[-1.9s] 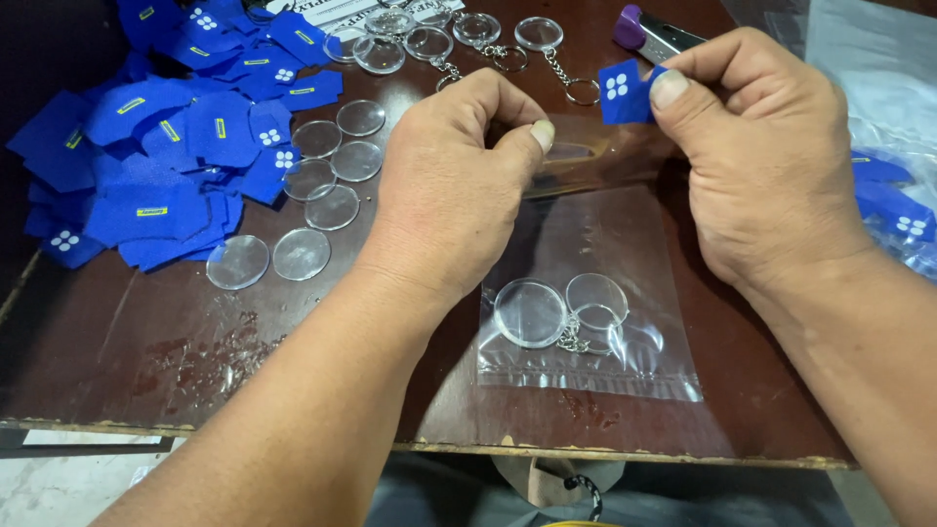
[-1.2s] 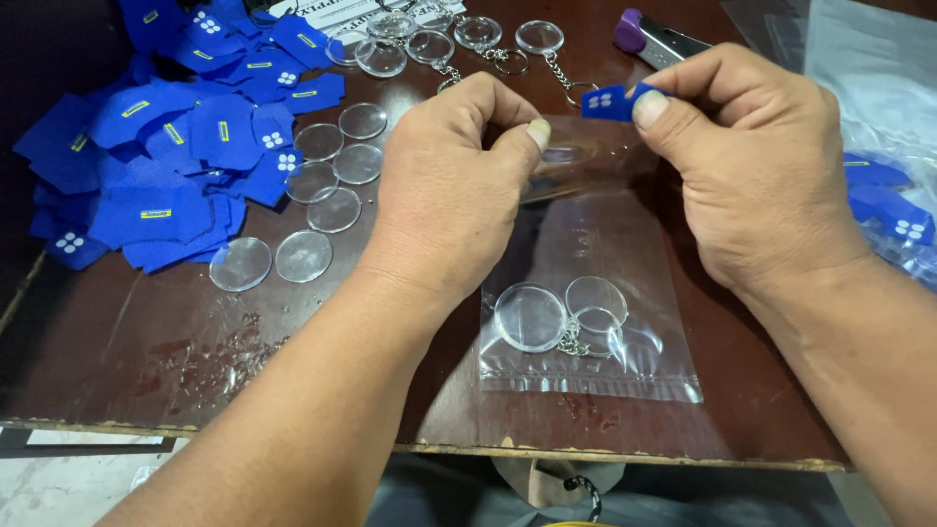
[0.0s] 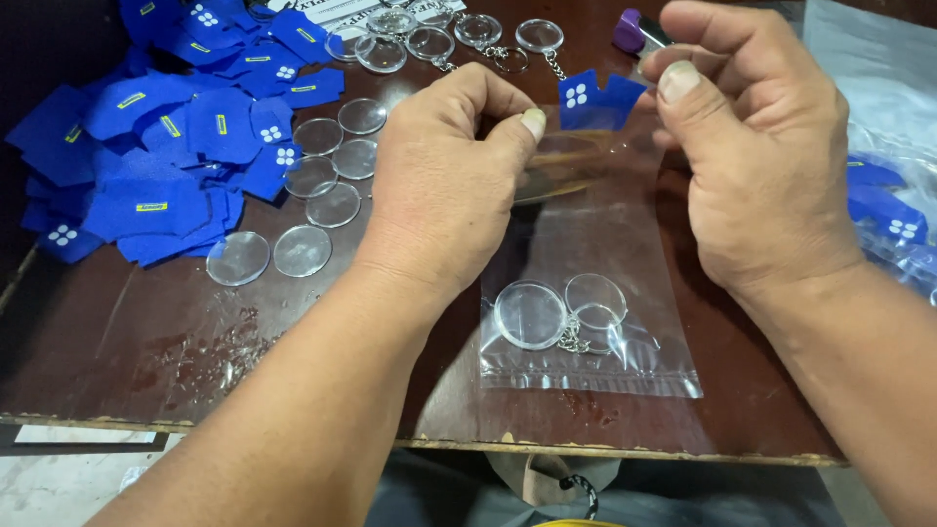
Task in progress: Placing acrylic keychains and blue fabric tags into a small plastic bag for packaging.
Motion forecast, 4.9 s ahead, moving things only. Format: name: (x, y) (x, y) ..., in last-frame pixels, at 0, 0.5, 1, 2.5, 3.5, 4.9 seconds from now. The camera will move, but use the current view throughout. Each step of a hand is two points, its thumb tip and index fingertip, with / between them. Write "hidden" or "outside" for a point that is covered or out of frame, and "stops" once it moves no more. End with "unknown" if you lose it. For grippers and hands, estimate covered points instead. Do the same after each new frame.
clear plastic bag with keychain: (589, 255) (588, 254) (584, 261) (587, 153) (631, 117) (583, 112)
blue fabric tag with white dots: (597, 101) (590, 109) (575, 121) (598, 93) (620, 70) (572, 145)
left hand: (530, 123)/(535, 139) (532, 120)/(532, 139) (525, 124)/(536, 130) (529, 126)/(531, 131) (547, 132)/(531, 98) (536, 121)/(532, 137)
right hand: (670, 70)/(665, 23) (640, 94)/(634, 51) (610, 128)/(594, 112) (663, 41)/(663, 33) outside (633, 108)/(628, 84)

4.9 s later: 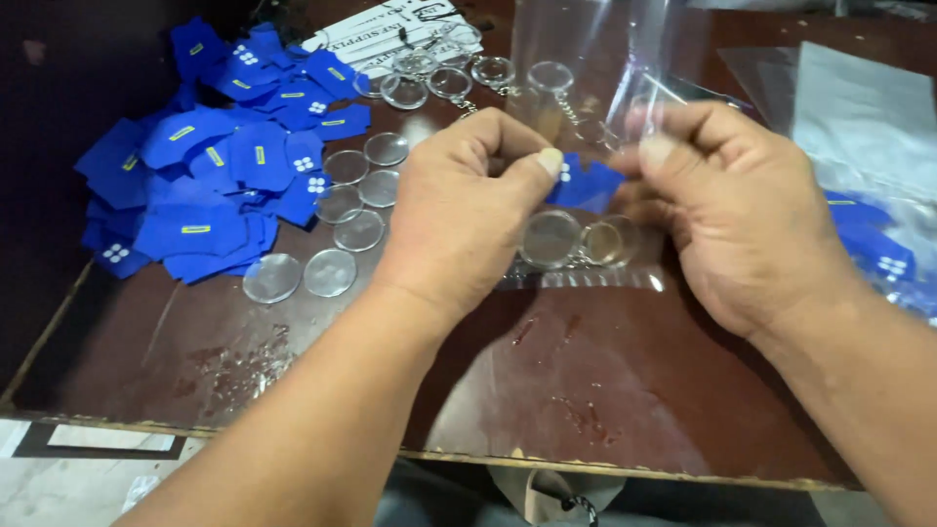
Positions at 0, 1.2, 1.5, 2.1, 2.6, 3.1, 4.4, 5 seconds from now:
clear plastic bag with keychain: (593, 154) (610, 178) (612, 179) (619, 182) (615, 185) (612, 192) (616, 184) (604, 192)
blue fabric tag with white dots: (583, 183) (572, 225) (575, 225) (586, 230) (577, 229) stops
left hand: (550, 162)/(547, 176) (553, 126)/(524, 193) (553, 138)/(556, 183) (554, 161)/(527, 117) (380, 158)/(379, 115) (270, 202)/(228, 194) (211, 202)/(188, 198) (181, 195)/(154, 164)
right hand: (639, 151)/(635, 129) (651, 148)/(643, 150) (649, 156)/(640, 151) (656, 158)/(644, 160) (650, 158)/(638, 164) (648, 161)/(640, 167) (649, 154)/(641, 164) (641, 159)/(629, 163)

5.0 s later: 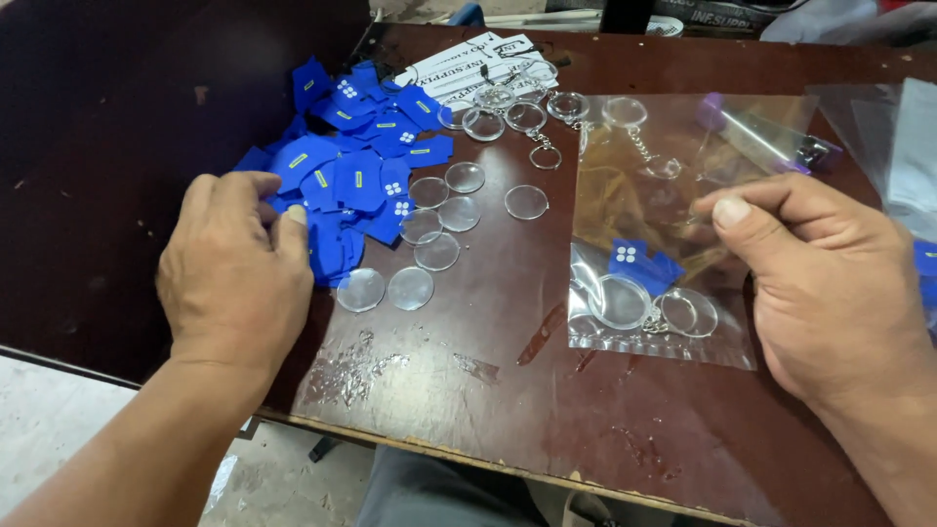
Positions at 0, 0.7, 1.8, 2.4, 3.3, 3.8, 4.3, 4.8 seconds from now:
clear plastic bag with keychain: (676, 231) (675, 230) (672, 234) (675, 232) (688, 228) (693, 223) (671, 245) (684, 266)
blue fabric tag with white dots: (643, 266) (645, 265) (644, 267) (645, 266) (672, 268) (670, 273) (663, 286) (666, 296)
blue fabric tag with yellow label: (359, 180) (356, 176) (313, 163) (303, 173) (648, 218) (658, 200) (661, 220) (691, 222)
left hand: (294, 213)/(275, 187) (350, 193)/(325, 180) (293, 184)/(302, 203) (291, 160)/(291, 170) (643, 220)/(644, 234) (652, 194)/(626, 218) (652, 221)/(650, 228) (678, 244)/(667, 222)
right hand: (717, 202)/(705, 205) (721, 199)/(703, 211) (714, 202)/(698, 212) (716, 201)/(700, 211) (729, 196)/(710, 211) (739, 194)/(718, 208) (691, 223)/(686, 178) (711, 210)/(714, 216)

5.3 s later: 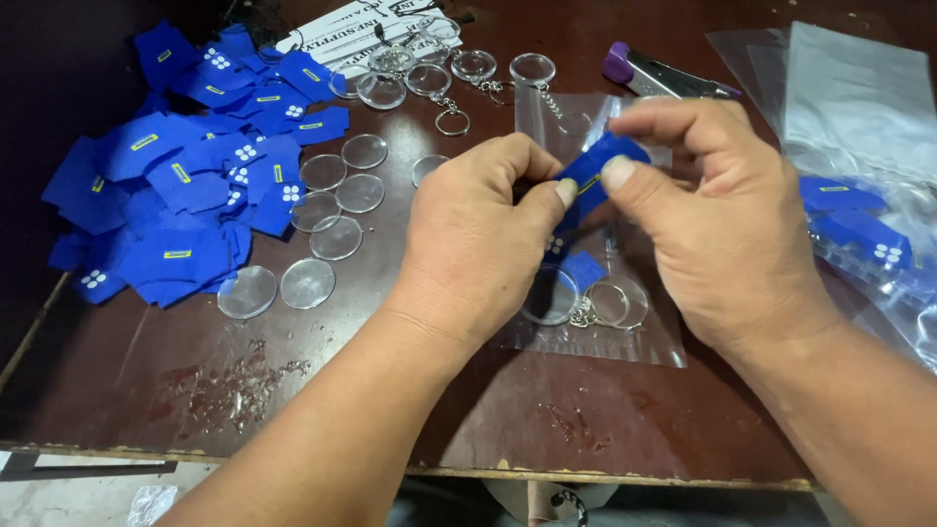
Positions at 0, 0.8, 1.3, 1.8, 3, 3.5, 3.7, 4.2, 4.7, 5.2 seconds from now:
clear plastic bag with keychain: (593, 231) (589, 203) (600, 256) (593, 255) (590, 254) (588, 245) (589, 246) (588, 250) (589, 258) (588, 258)
blue fabric tag with white dots: (574, 263) (564, 238) (567, 290) (563, 287) (565, 282) (563, 278) (561, 278) (559, 282) stops
blue fabric tag with yellow label: (590, 181) (611, 168) (622, 172) (655, 138) (654, 76) (636, 74) (652, 67) (638, 59) (617, 103) (618, 103)
left hand: (563, 191)/(562, 200) (526, 190)/(465, 35) (527, 171)/(544, 171) (524, 159)/(536, 169) (529, 158)/(542, 158) (520, 157)/(535, 152) (519, 163)/(533, 154) (524, 171)/(535, 164) (527, 170)/(540, 179) (531, 169)/(538, 179)
right hand: (607, 172)/(611, 128) (628, 148)/(623, 153) (641, 153)/(637, 161) (685, 128)/(689, 130) (682, 76)/(707, 70) (666, 80)/(687, 69) (680, 81)/(702, 77) (671, 62)/(692, 59) (653, 94)/(667, 96) (652, 101)/(669, 96)

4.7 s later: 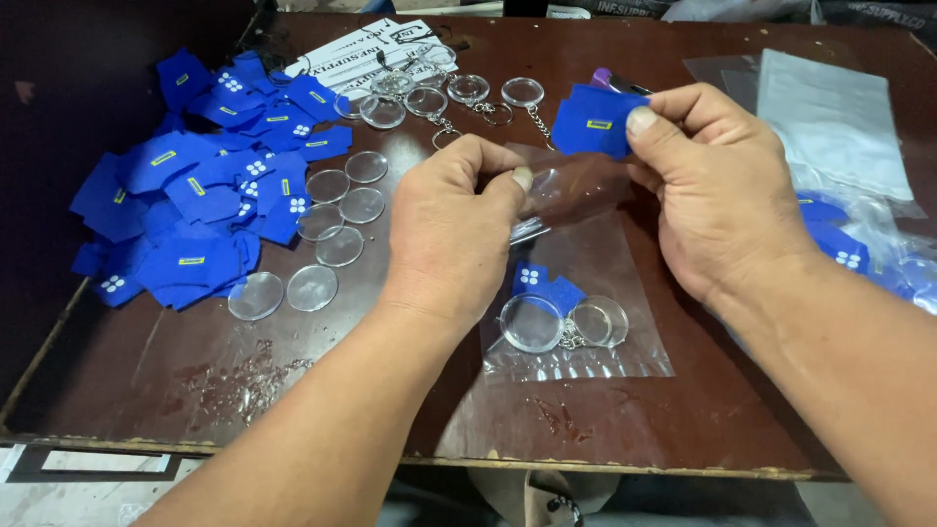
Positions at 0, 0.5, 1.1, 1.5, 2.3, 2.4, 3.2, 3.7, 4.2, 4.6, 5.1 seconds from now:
clear plastic bag with keychain: (574, 263) (573, 263) (575, 268) (573, 269) (572, 275) (573, 276) (573, 278) (572, 277) (575, 284) stops
blue fabric tag with white dots: (546, 287) (545, 290) (547, 293) (546, 296) (545, 299) (547, 300) (547, 302) stops
blue fabric tag with yellow label: (597, 123) (599, 123) (593, 136) (606, 125) (574, 149) (576, 149) (612, 113) (595, 123) (580, 137) (585, 133) (576, 141)
right hand: (630, 116)/(641, 117) (629, 121)/(643, 117) (616, 149)/(635, 131) (641, 131)/(660, 116) (601, 157)/(613, 148) (602, 158)/(612, 146) (626, 141)/(647, 120) (616, 141)/(626, 130) (604, 153)/(610, 140) (608, 152)/(619, 138) (597, 160)/(600, 151)

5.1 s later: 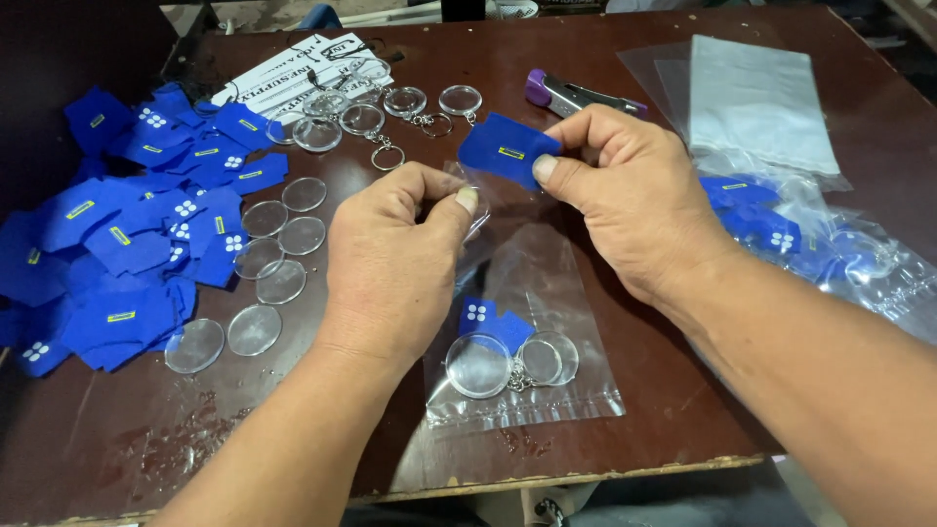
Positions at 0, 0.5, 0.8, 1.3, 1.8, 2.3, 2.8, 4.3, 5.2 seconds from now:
blue fabric tag with yellow label: (509, 151) (534, 119) (514, 147) (516, 146) (540, 117) (529, 121) (537, 117) (557, 127) (550, 119)
left hand: (466, 202)/(474, 218) (463, 199)/(468, 219) (464, 197)/(467, 217) (458, 195)/(463, 214) (449, 199)/(465, 204) (452, 201)/(466, 206) (452, 194)/(459, 199) stops
right hand: (533, 167)/(533, 159) (556, 141)/(567, 133) (541, 167)/(545, 154) (542, 160)/(545, 153) (563, 138)/(569, 128) (542, 157)/(552, 147) (552, 151)/(558, 143) (578, 139)/(609, 145) (561, 140)/(583, 94)

